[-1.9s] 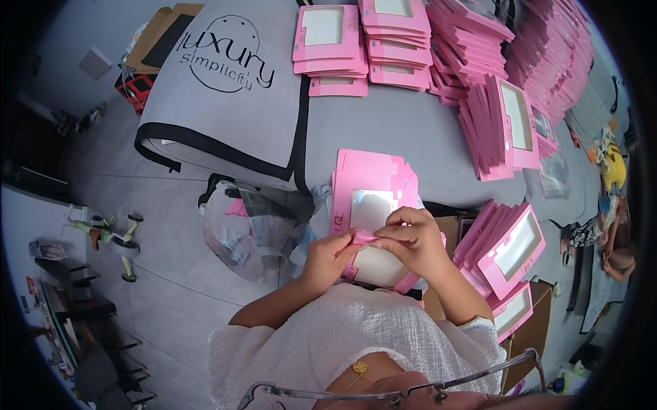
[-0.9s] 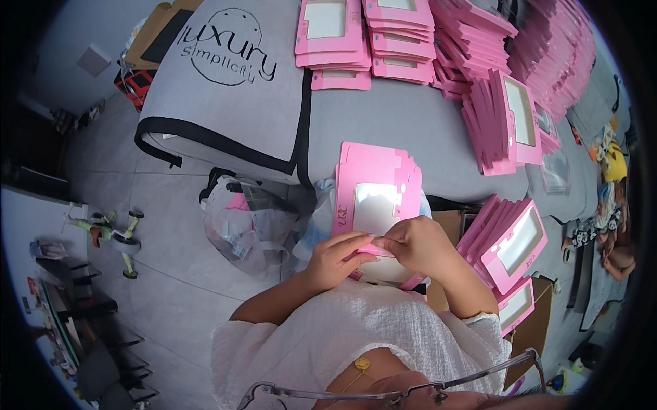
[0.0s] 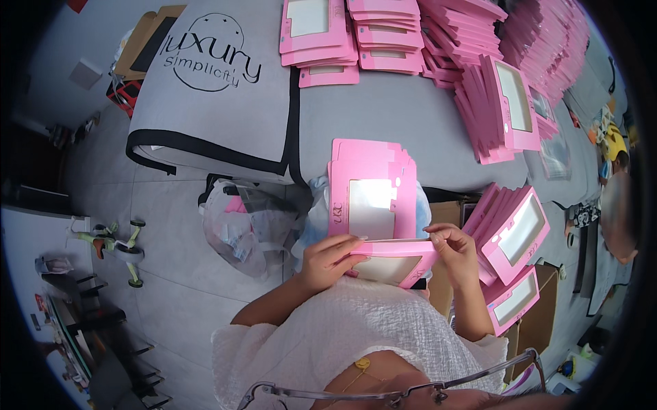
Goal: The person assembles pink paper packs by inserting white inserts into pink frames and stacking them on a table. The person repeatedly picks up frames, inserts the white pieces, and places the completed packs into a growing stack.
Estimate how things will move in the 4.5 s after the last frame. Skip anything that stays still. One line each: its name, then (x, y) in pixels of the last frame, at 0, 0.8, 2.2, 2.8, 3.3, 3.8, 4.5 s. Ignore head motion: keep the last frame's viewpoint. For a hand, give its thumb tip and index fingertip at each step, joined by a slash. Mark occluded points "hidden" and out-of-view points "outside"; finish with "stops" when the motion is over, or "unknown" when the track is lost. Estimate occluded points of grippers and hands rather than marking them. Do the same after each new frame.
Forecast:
pink window box: (390, 263) (393, 262) outside stops
pink window box: (371, 203) (371, 203) (371, 203) (367, 211) (369, 220) (369, 229) (389, 230)
left hand: (362, 257)/(362, 239) (359, 255)/(364, 236) (328, 153)/(313, 125) (335, 224)/(320, 203) (328, 203)/(330, 205) (385, 195)/(389, 200) (380, 218)/(387, 196)
right hand: (433, 238)/(433, 233) (437, 236)/(433, 237) (409, 221)/(410, 207) (391, 226)/(406, 206) (406, 222)/(403, 202) (387, 224)/(398, 188) (413, 211)/(415, 220)

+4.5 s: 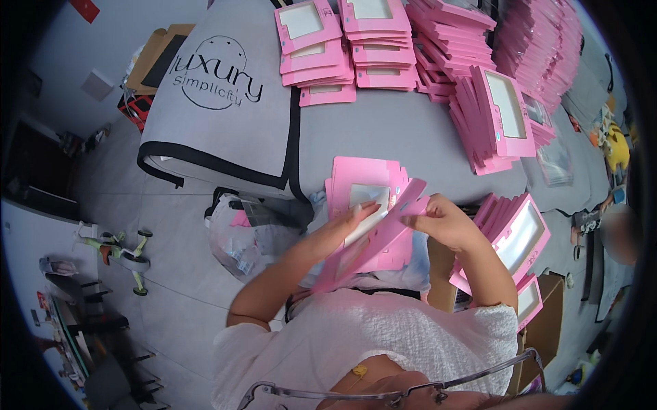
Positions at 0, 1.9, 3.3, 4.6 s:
pink window box: (372, 234) (351, 174) (347, 183) (346, 135)
pink window box: (364, 195) (364, 195) (364, 195) (368, 226)
left hand: (373, 228)/(381, 208) (320, 188)/(328, 181) (342, 202)/(344, 197) (364, 245)/(358, 219)
right hand: (401, 219)/(404, 229) (370, 211)/(397, 182) (357, 166)/(352, 146) (401, 231)/(416, 216)

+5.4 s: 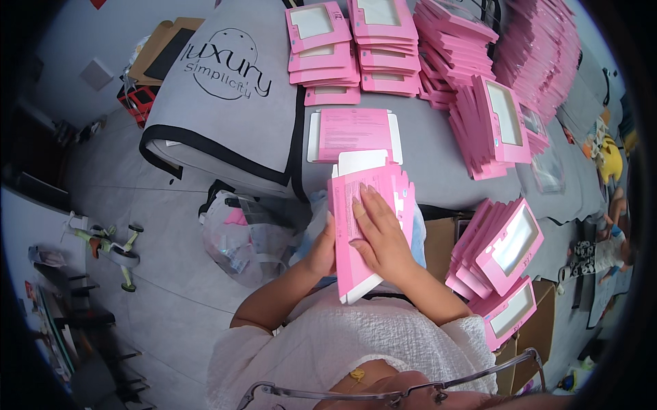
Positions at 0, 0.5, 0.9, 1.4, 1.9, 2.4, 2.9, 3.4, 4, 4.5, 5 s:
pink window box: (363, 228) (368, 228) (379, 238) (373, 223) (352, 172) (358, 184) (362, 189) (361, 200) (325, 124) (350, 124) (350, 124)
pink window box: hidden (364, 245) (364, 245) (364, 245) (364, 245) (364, 245) (364, 245) (364, 245) (364, 245) (374, 227) (379, 238)
left hand: (324, 213)/(363, 198) (362, 239)/(366, 234) (380, 240)/(383, 218) (362, 211)/(366, 190) (318, 180)/(324, 164) (341, 202)/(344, 189) (345, 205)/(349, 196) (343, 216)/(342, 207) (305, 161)/(309, 156) (360, 225)/(353, 198) (368, 245)/(361, 217)
right hand: (351, 244)/(355, 203) (370, 223)/(385, 205) (363, 222)/(385, 215) (334, 196)/(354, 178) (383, 236)/(418, 204) (374, 233)/(403, 199) (368, 230)/(397, 195) (343, 210)/(336, 187) (421, 197)/(424, 183) (404, 228)/(412, 216) (413, 217)/(405, 209)

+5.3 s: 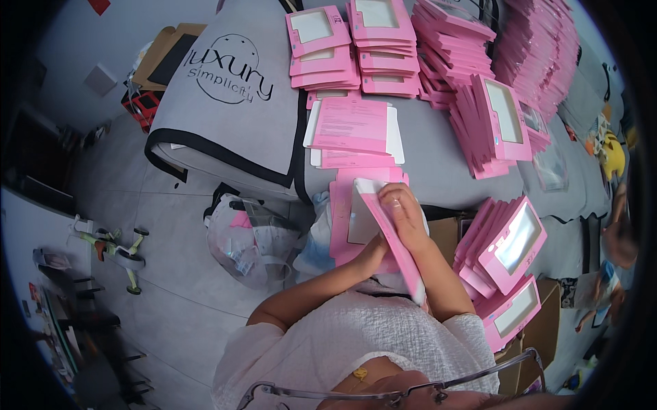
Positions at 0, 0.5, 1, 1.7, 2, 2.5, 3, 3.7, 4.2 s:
pink window box: (392, 241) (372, 238) (400, 215) (372, 217) (390, 212) (370, 227) (369, 178) (364, 163) (364, 169)
left hand: (385, 233)/(391, 215) (344, 193)/(377, 190) (336, 195)/(379, 197) (365, 236)/(373, 208) (379, 248)/(378, 209) (393, 226)/(395, 203) (341, 160)/(351, 151) (335, 175)/(344, 163) (341, 184)/(357, 172)
right hand: (392, 207)/(385, 196) (365, 211)/(374, 178) (383, 265)/(371, 226) (390, 207)/(398, 203) (384, 220)/(396, 220) (387, 216)/(388, 209) (400, 131)/(411, 104) (387, 205)/(419, 168) (380, 215)/(409, 175)

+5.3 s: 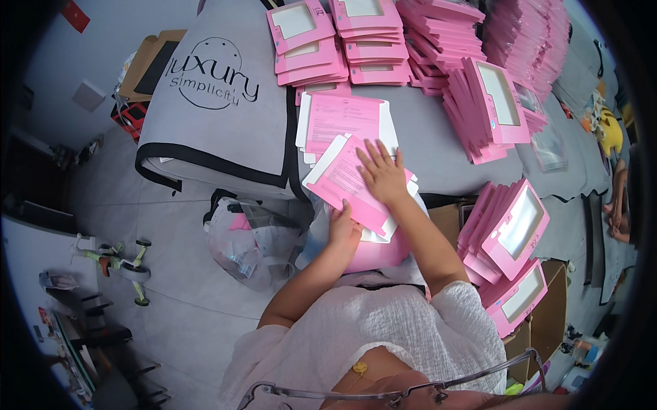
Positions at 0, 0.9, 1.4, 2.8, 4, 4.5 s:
pink window box: (358, 187) (334, 108) stops
pink window box: (376, 243) (369, 214) (381, 240) (333, 354) (292, 361) (348, 279)
left hand: (345, 200)/(346, 192) (367, 236)/(357, 208) (388, 217)/(366, 191) (388, 235)/(367, 184) (372, 190)/(375, 178) (351, 238)/(363, 214)
right hand: (363, 169)/(362, 148) (403, 208)/(406, 195) (389, 215)/(383, 198) (382, 223)/(381, 211) (373, 168)/(401, 175) (402, 240)/(391, 231)

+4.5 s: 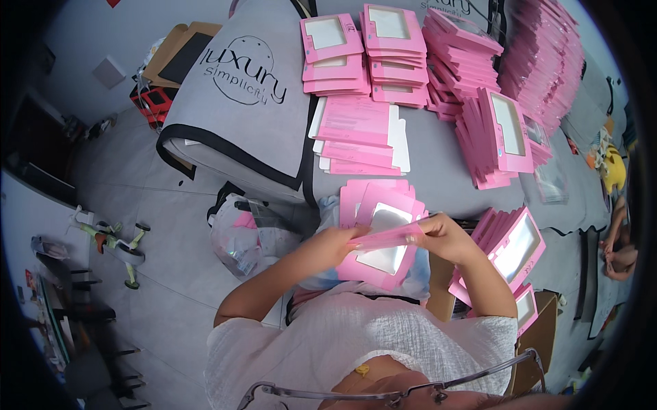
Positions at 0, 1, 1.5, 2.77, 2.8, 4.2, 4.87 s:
pink window box: (388, 237) (389, 209) (409, 205) (363, 142) (362, 142) (367, 205) (363, 133)
left hand: (357, 244)/(371, 223) (390, 261)/(405, 210) (400, 230)/(406, 203) (327, 160)/(353, 147) (326, 161)/(352, 147) (346, 219)/(352, 213) (357, 181)/(352, 174)
right hand: (406, 249)/(397, 240) (407, 262)/(399, 250) (402, 219)/(402, 212) (380, 206)/(419, 158) (379, 207)/(417, 158) (390, 190)/(392, 170) (420, 225)/(432, 213)

